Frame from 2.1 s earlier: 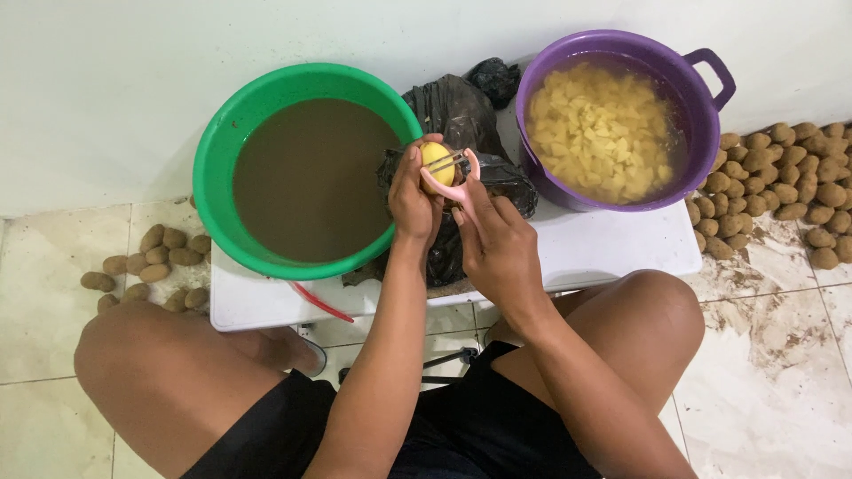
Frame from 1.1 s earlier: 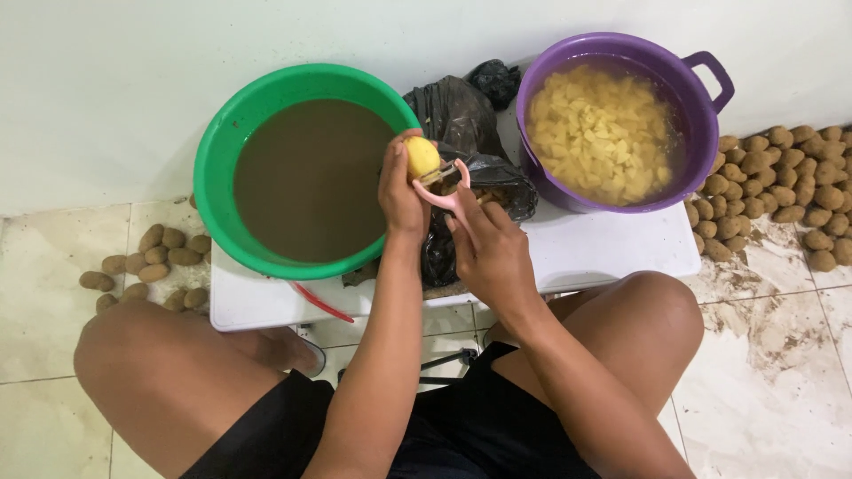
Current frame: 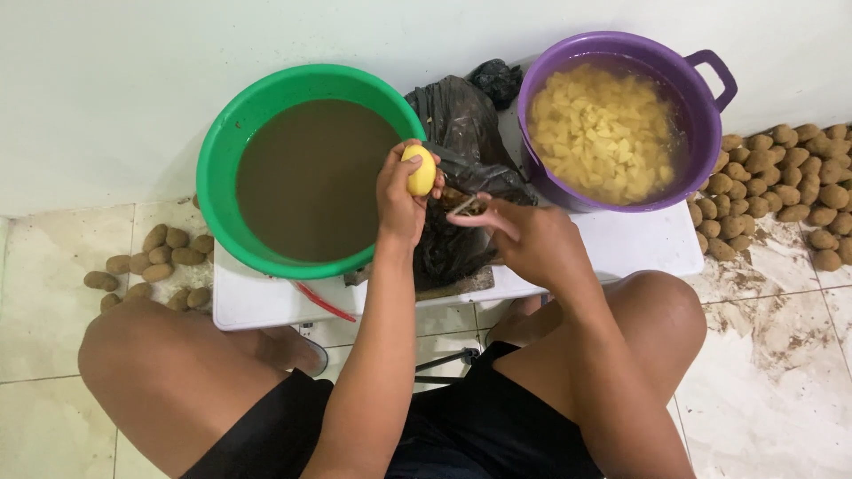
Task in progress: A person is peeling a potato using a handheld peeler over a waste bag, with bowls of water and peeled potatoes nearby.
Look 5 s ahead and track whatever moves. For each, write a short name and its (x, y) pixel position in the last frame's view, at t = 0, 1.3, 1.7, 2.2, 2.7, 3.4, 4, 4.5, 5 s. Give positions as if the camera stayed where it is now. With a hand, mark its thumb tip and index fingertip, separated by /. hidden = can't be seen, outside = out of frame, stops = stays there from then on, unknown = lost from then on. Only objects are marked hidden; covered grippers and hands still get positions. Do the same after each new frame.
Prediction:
partly peeled yellow potato: (419, 170) (441, 176) (441, 182) (433, 185) (443, 179) stops
pink Y-shaped peeler: (485, 217) (486, 174) (475, 183) (453, 191) stops
left hand: (418, 158)/(420, 145) (435, 166)/(443, 142) (431, 171)/(453, 149) (421, 172)/(456, 149) (420, 151)/(459, 154) (412, 147)/(446, 157) (426, 151)/(460, 153) (425, 152)/(460, 175) (437, 166)/(425, 152)
right hand: (483, 230)/(471, 201) (505, 194)/(493, 175) (488, 201)/(488, 172) (465, 216)/(467, 185) (463, 220)/(465, 187) (460, 218)/(462, 179) (462, 219)/(467, 184) (469, 214)/(470, 177) (462, 215)/(466, 180)

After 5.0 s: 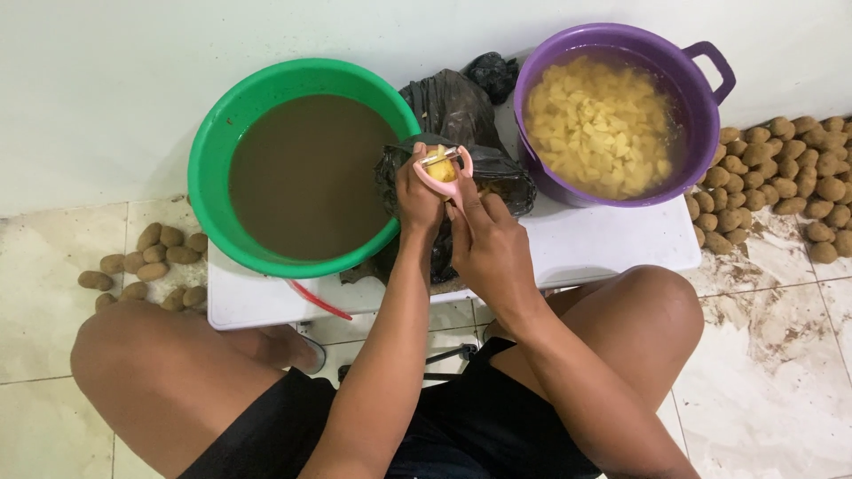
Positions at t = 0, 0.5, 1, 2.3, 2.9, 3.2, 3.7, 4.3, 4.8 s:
left hand: (433, 162)/(421, 147) (414, 145)/(448, 155) (410, 141)/(438, 152) (422, 131)/(452, 151) (409, 131)/(440, 142) (412, 135)/(445, 152) (416, 134)/(436, 147) (409, 136)/(431, 144) (406, 141)/(428, 147)

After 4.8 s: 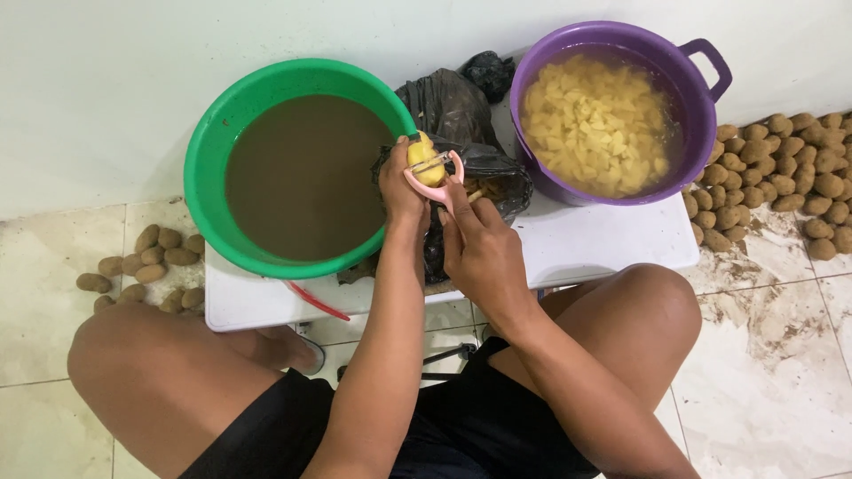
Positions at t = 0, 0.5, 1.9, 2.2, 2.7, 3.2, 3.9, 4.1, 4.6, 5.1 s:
partly peeled yellow potato: (425, 162) (424, 162) (423, 159) (422, 157) (411, 155) (399, 160) (416, 180) (430, 189) (435, 181) (424, 174)
pink Y-shaped peeler: (441, 189) (442, 190) (442, 189) (443, 188) (441, 192) (477, 195) (487, 201) (492, 197) (466, 175) (434, 185)
left hand: (404, 142)/(426, 147) (405, 142)/(426, 153) (397, 144)/(422, 149) (393, 142)/(418, 148) (384, 133)/(411, 140) (375, 131)/(400, 134) (426, 157)/(427, 159) (442, 166)/(446, 167) (422, 164)/(441, 149) (414, 156)/(430, 147)
right hand: (451, 216)/(451, 181) (452, 217)/(453, 181) (452, 214)/(456, 180) (453, 214)/(456, 181) (453, 216)/(454, 186) (490, 214)/(481, 186) (507, 217)/(492, 189) (514, 215)/(502, 184) (475, 194)/(471, 166) (445, 212)/(440, 181)

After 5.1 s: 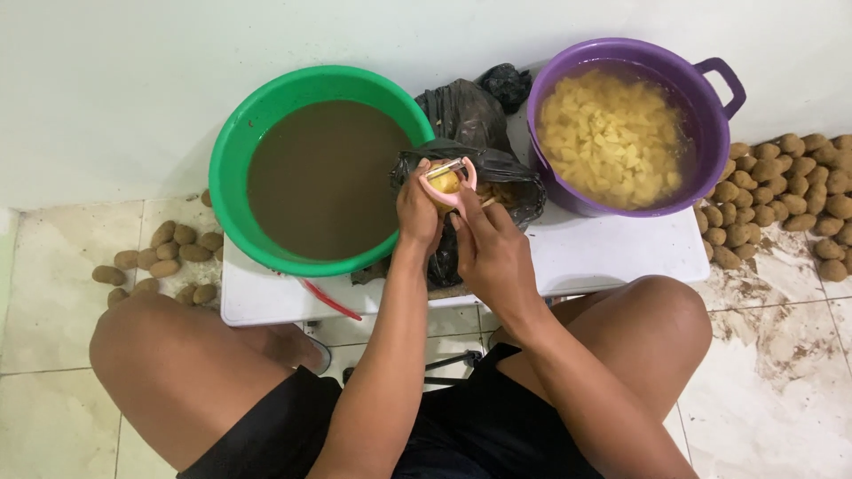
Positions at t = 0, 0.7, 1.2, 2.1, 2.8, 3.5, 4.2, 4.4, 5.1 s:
partly peeled yellow potato: (443, 182) (447, 173) (445, 173) (446, 180) (442, 175) (444, 172) (446, 172) (445, 171) (441, 164)
left hand: (434, 164)/(450, 156) (422, 151)/(457, 158) (420, 147)/(455, 157) (427, 163)/(437, 158) (431, 150)/(445, 164) (427, 145)/(461, 157) (429, 148)/(456, 161) (427, 148)/(453, 161) (425, 141)/(459, 152)

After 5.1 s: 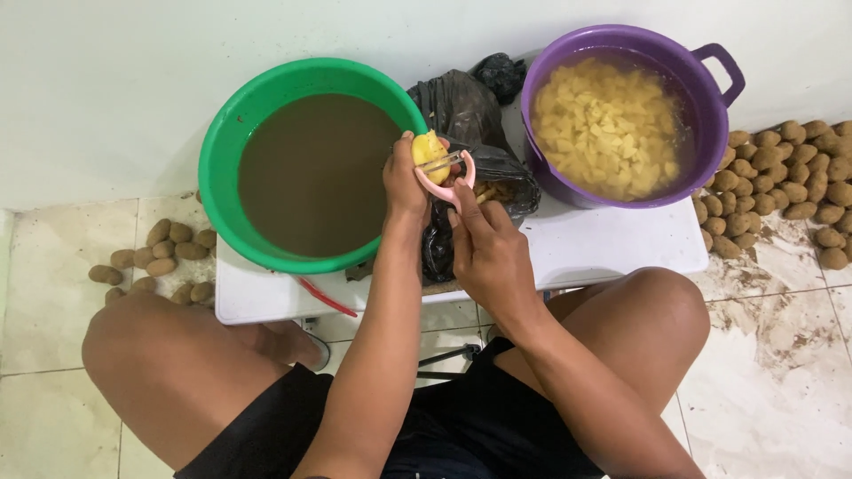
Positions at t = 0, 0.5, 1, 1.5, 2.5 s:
partly peeled yellow potato: (430, 157) (426, 159) (425, 159) (421, 160) (394, 156)
pink Y-shaped peeler: (450, 188) (448, 190) (448, 192) (448, 192) (469, 208)
left hand: (413, 134)/(448, 144) (410, 141)/(437, 142) (411, 145)/(436, 145) (399, 144)/(431, 146) (365, 135)/(401, 140)
right hand: (460, 219)/(458, 184) (458, 220)/(455, 184) (457, 219)/(455, 185) (457, 218)/(457, 187) (476, 228)/(468, 200)

